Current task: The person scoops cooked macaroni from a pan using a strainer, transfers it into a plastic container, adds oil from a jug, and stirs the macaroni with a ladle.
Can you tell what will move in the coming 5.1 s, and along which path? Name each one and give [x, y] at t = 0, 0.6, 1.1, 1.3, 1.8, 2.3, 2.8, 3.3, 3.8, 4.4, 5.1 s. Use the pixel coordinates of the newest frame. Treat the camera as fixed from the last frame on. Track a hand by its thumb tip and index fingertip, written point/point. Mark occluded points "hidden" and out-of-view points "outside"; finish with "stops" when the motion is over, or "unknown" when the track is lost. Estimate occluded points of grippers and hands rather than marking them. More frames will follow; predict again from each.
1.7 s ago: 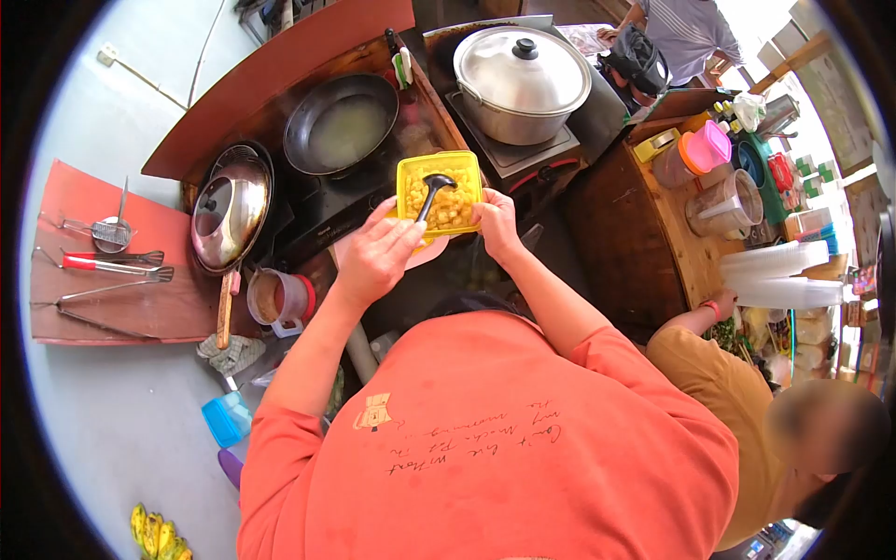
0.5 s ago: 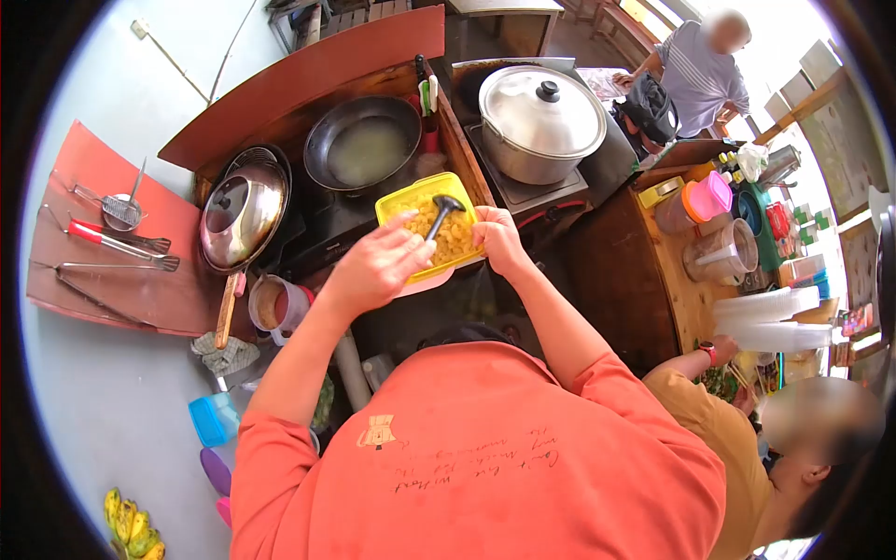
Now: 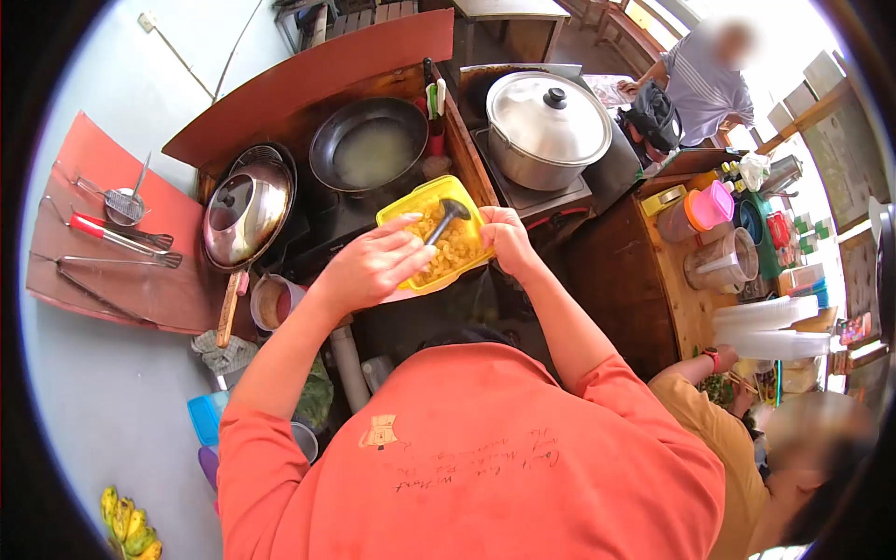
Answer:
yellow plastic container of macaroni: [435, 234] [447, 238] [442, 243] [446, 239] [443, 244] [448, 267] [453, 253] [450, 247] [457, 220] [447, 207] [443, 211]
small black ladle: [447, 220] [447, 234] [454, 226] [454, 241] [443, 234] [427, 251] [428, 252] [434, 246] [452, 229] [435, 235] [456, 222]
left hand: [419, 272]/[429, 256] [410, 277]/[431, 262] [421, 275]/[438, 260] [423, 285]/[438, 270] [432, 277]/[434, 263] [435, 251]/[430, 249] [418, 234]/[420, 248] [419, 234]/[419, 245] [430, 273]/[439, 261] [415, 266]/[425, 252] [430, 262]/[442, 249]
right hand: [481, 237]/[488, 237] [491, 237]/[496, 237] [486, 240]/[493, 243] [490, 238]/[497, 241] [482, 244]/[487, 248] [480, 257]/[484, 262] [486, 261]/[487, 268] [479, 262]/[480, 265] [487, 239]/[490, 242] [481, 227]/[483, 227] [483, 223]/[488, 228]

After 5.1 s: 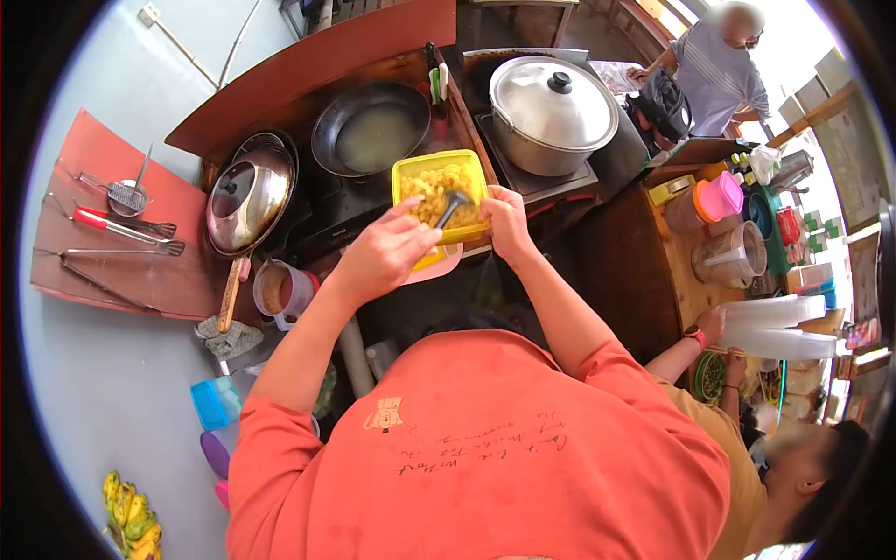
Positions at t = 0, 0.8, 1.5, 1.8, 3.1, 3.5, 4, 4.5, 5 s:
yellow plastic container of macaroni: [441, 196] [435, 205] [436, 242] [425, 245] [417, 235] stops
small black ladle: [451, 207] [423, 213] [416, 234] [414, 239] [404, 230] [394, 244] [400, 245] [395, 241] [416, 235]
left hand: [424, 247]/[436, 234] [402, 248]/[411, 234] [422, 236]/[415, 238] [409, 245]/[407, 243] [406, 236]/[403, 237] [390, 234]/[387, 242] [386, 235]/[392, 245] [379, 233]/[385, 242] [409, 258]/[411, 252]
right hand: [482, 208]/[486, 213] [477, 214]/[484, 218] [464, 234]/[468, 241] [451, 250]/[454, 253] [442, 239]/[443, 244] [440, 237]/[441, 242] [439, 238]/[439, 244] [444, 240]/[443, 248] [443, 243]/[445, 249]

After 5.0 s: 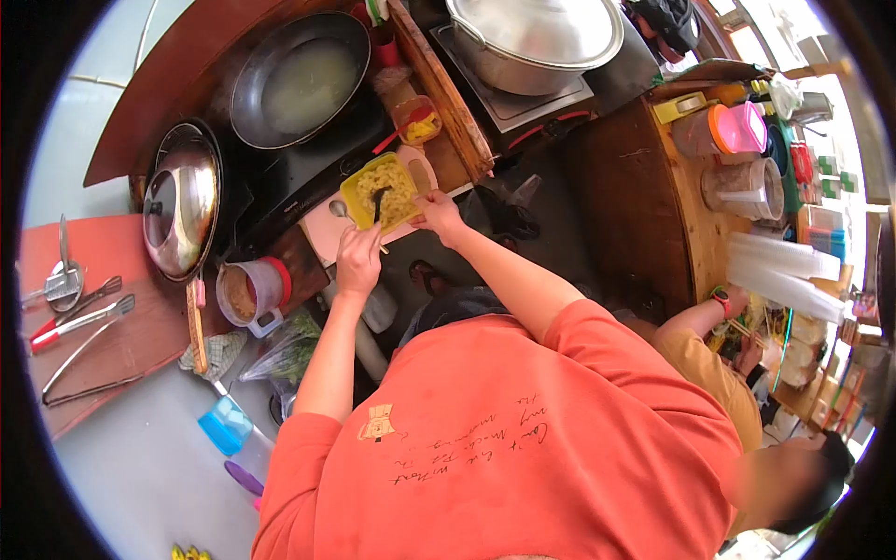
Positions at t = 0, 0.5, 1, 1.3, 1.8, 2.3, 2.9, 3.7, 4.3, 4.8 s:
left hand: [374, 233]/[376, 226] [358, 232]/[362, 230] [360, 248]/[364, 243] [354, 246]/[359, 241] [368, 233]/[371, 229] [368, 235]/[370, 232] [355, 223]/[357, 212] [363, 213]/[367, 203] [345, 226]/[351, 219] [356, 221]/[361, 216]

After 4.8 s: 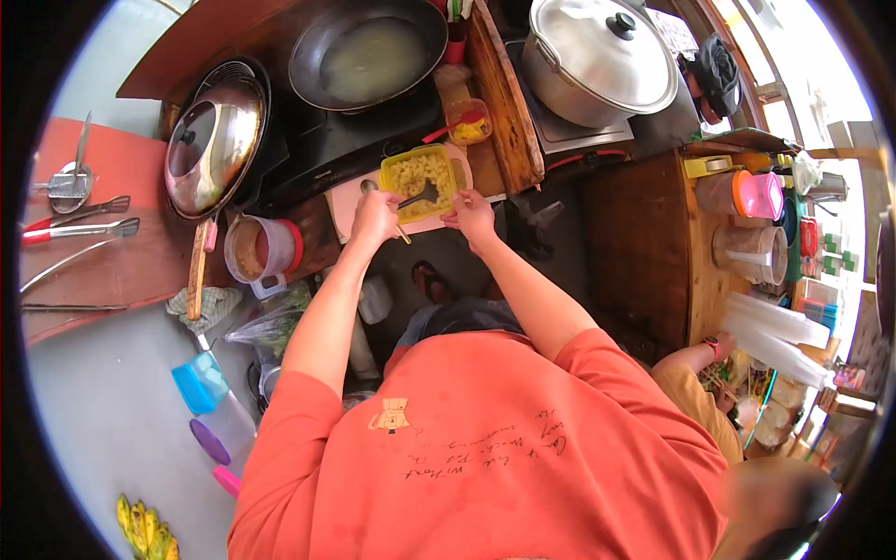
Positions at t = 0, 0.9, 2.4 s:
small black ladle: [420, 196] [410, 186] [389, 195]
left hand: [391, 204]/[396, 199] [386, 200]/[391, 195] [368, 227]/[357, 209]
right hand: [452, 195]/[454, 194] [455, 194]/[456, 202] [596, 172]/[607, 172]

